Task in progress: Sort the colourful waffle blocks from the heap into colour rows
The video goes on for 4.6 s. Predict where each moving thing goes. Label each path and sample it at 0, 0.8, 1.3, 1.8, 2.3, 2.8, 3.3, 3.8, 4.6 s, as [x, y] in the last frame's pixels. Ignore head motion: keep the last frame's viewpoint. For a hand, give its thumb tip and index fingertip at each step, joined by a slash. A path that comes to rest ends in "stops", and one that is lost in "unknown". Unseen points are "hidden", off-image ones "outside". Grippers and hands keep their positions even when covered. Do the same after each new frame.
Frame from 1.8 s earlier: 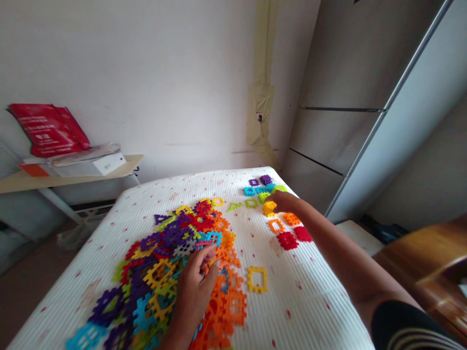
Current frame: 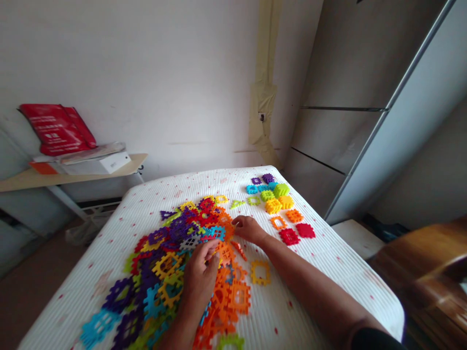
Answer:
solid yellow square waffle block: [231, 230] [214, 237] [210, 245] [216, 246] [287, 193] [286, 197] stops
left hand: [215, 254]/[219, 243] [210, 245]/[206, 233] [207, 247]/[197, 233] [211, 247]/[197, 231] [212, 246]/[200, 232] stops
right hand: [237, 232]/[232, 225] [232, 243]/[222, 240] [221, 256]/[215, 240] [215, 261]/[210, 236] [287, 201]/[281, 189] [289, 203]/[283, 194] [288, 205]/[282, 196] [272, 200]/[266, 196] [226, 222]/[229, 215]

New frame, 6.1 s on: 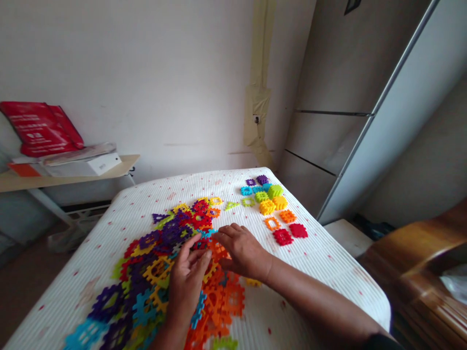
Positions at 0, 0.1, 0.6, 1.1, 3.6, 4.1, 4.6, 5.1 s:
orange square waffle block with cutout: [218, 248] [235, 237] [291, 212] [288, 214] stops
orange window-pattern waffle block: [228, 234] [228, 234] [228, 234] [228, 234] [228, 234] [230, 238] [215, 238] [213, 243]
left hand: [209, 251]/[199, 235] [208, 250]/[199, 236] [208, 250]/[201, 238] [208, 251]/[201, 240] [205, 249]/[202, 239] [203, 248]/[200, 238] [205, 249]/[205, 241] [209, 251]/[207, 243]
right hand: [222, 260]/[214, 238] [240, 246]/[230, 227] [296, 219]/[284, 208] [295, 220]/[283, 211] unknown

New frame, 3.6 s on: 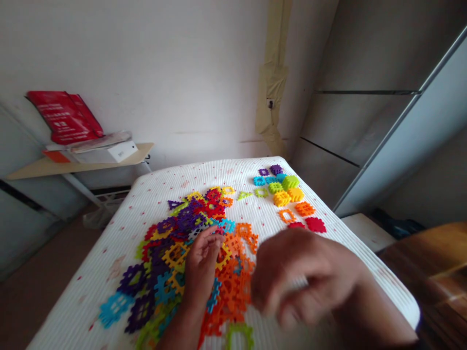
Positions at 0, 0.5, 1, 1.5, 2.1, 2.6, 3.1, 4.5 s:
orange window-pattern waffle block: [244, 230] [244, 228] [230, 229] [227, 234] [224, 239] [226, 241] [231, 237] [228, 238]

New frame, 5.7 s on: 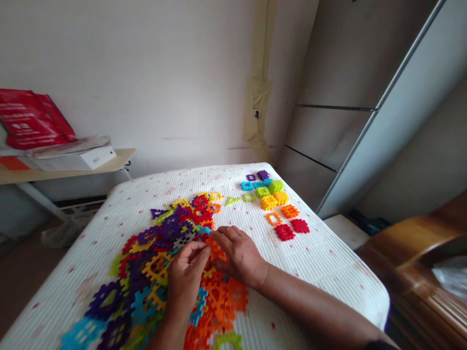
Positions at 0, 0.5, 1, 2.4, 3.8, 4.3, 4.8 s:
orange window-pattern waffle block: [216, 249] [286, 206] [289, 209] stops
orange triangle waffle block: [238, 242] [238, 242] [238, 242] [236, 239] [254, 227] [262, 222] [259, 225]
right hand: [213, 262]/[208, 235] [285, 216]/[276, 201] [296, 215]/[284, 204] [238, 245]/[240, 239] [260, 228]/[249, 221] [267, 224]/[260, 213] [262, 226]/[258, 219]

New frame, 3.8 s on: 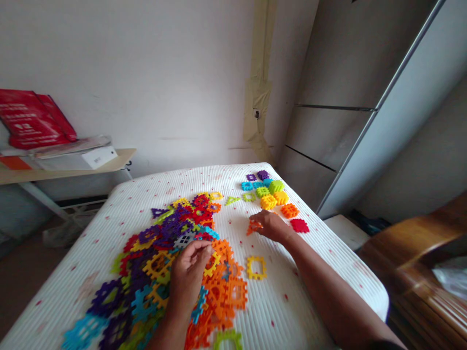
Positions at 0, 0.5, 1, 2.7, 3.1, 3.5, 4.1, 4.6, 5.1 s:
yellow square frame block: [216, 195] [216, 195] [216, 195] [211, 196] [227, 191] [265, 189] [250, 206] stops
right hand: [259, 228]/[249, 221] [267, 224]/[260, 213] [262, 226]/[258, 219] [216, 201]/[207, 194] [231, 196]/[223, 185] [269, 195]/[260, 185] [256, 212]/[246, 204] [255, 214]/[248, 209] [247, 209]/[241, 204]

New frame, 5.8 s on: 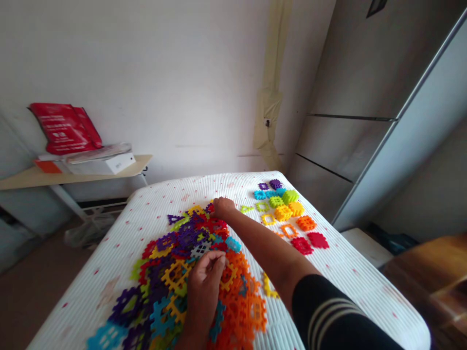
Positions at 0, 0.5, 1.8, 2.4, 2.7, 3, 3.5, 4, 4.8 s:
red square waffle block: [213, 207] [224, 203] [305, 242] [305, 246] stops
purple square waffle block: hidden [217, 205] [251, 247] stops
left hand: [225, 257]/[224, 258] [225, 258]/[224, 257] [222, 256]/[218, 249] [223, 256]/[218, 249] [223, 256]/[219, 249] [223, 256]/[220, 249] [222, 256]/[219, 249] [223, 260]/[221, 253] [217, 258]/[217, 252]
right hand: [210, 216]/[215, 206] [219, 215]/[222, 201] [305, 249]/[290, 235] [308, 253]/[293, 242] [307, 252]/[294, 242] [311, 254]/[293, 236] [261, 242]/[257, 245] [236, 257]/[238, 258] [230, 224]/[226, 214]

